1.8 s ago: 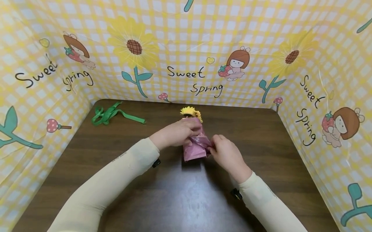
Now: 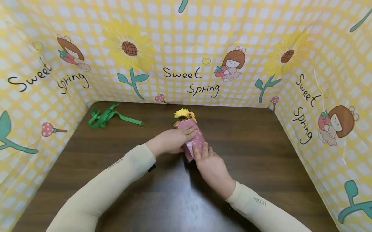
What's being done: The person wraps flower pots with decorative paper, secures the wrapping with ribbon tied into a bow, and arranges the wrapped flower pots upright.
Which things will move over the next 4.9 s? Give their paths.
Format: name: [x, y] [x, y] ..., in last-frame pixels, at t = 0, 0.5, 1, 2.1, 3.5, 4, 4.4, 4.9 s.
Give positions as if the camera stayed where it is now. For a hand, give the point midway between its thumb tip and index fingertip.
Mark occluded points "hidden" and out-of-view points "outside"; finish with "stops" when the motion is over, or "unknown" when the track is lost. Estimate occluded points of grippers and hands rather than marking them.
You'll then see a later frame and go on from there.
yellow flower pot wrapped in pink paper: [191, 137] [192, 137] [192, 137] [192, 138] [188, 147] stops
left hand: [184, 141] [185, 141] [185, 142] [187, 140] [185, 151] [176, 138] [135, 117] [131, 120]
right hand: [192, 148] [186, 148] [204, 148] [188, 148] [182, 156] stops

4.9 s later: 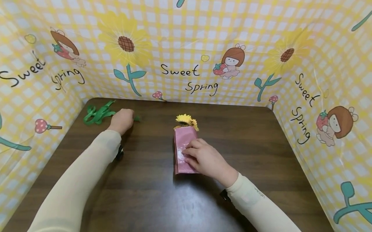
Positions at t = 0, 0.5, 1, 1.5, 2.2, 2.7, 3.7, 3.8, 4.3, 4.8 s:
green ribbon: [103, 113] [111, 118] [147, 120] [154, 120] [154, 120] [154, 120] [176, 124] stops
left hand: [127, 117] [166, 84] [211, 104] [185, 142] [181, 151] [182, 155] [182, 156] [182, 156] [181, 154] [176, 147]
right hand: [178, 156] [178, 155] [178, 155] [178, 156] [180, 155] [210, 130] [252, 131] [250, 130] [186, 150] [178, 155]

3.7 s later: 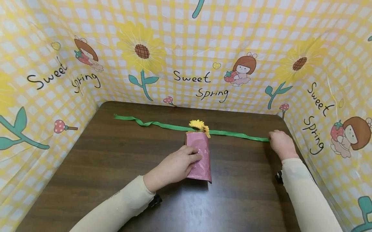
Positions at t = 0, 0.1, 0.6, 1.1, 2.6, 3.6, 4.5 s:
yellow flower pot wrapped in pink paper: [199, 151] [199, 151] [199, 151] [197, 150] [197, 150] [198, 152] [197, 126]
left hand: [192, 160] [192, 160] [191, 158] [187, 151] unknown
right hand: [262, 138] [260, 137] [196, 155] [188, 159] [188, 159] [200, 153] [198, 131]

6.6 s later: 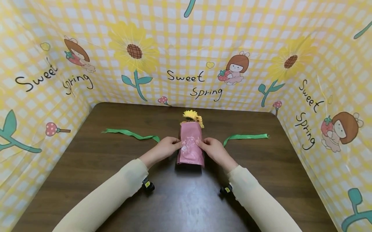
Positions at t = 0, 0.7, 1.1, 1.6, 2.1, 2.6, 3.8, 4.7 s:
yellow flower pot wrapped in pink paper: [191, 139] [191, 147] [192, 147] [192, 147] [191, 147] [192, 147] [194, 144] [195, 148]
green ribbon: [158, 139] [159, 147] [178, 156] [177, 156] [176, 155] [186, 127] [221, 159] [199, 145]
left hand: [177, 143] [179, 150] [175, 147] unknown
right hand: [192, 143] [187, 149] [182, 155] [183, 155] [182, 155] [180, 153] [183, 153] [214, 135]

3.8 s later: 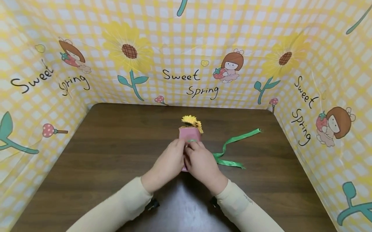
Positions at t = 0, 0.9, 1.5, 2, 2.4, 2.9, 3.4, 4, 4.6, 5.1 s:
green ribbon: [216, 157] [195, 143] stops
left hand: [181, 147] [186, 155] [186, 155] [187, 155] [184, 156] [183, 150] [184, 143] [183, 147] stops
right hand: [179, 151] [210, 133] [234, 135] [209, 101] [152, 121] [176, 121] [189, 143] [192, 144] [196, 145] [190, 134]

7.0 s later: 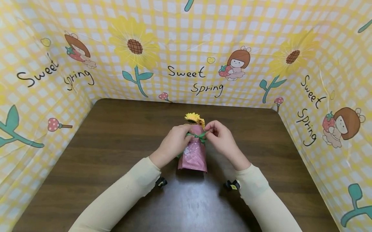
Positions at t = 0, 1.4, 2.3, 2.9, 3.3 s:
left hand: [188, 135] [176, 140] [170, 142] [178, 136] [178, 134]
right hand: [200, 132] [214, 143] [215, 147] stops

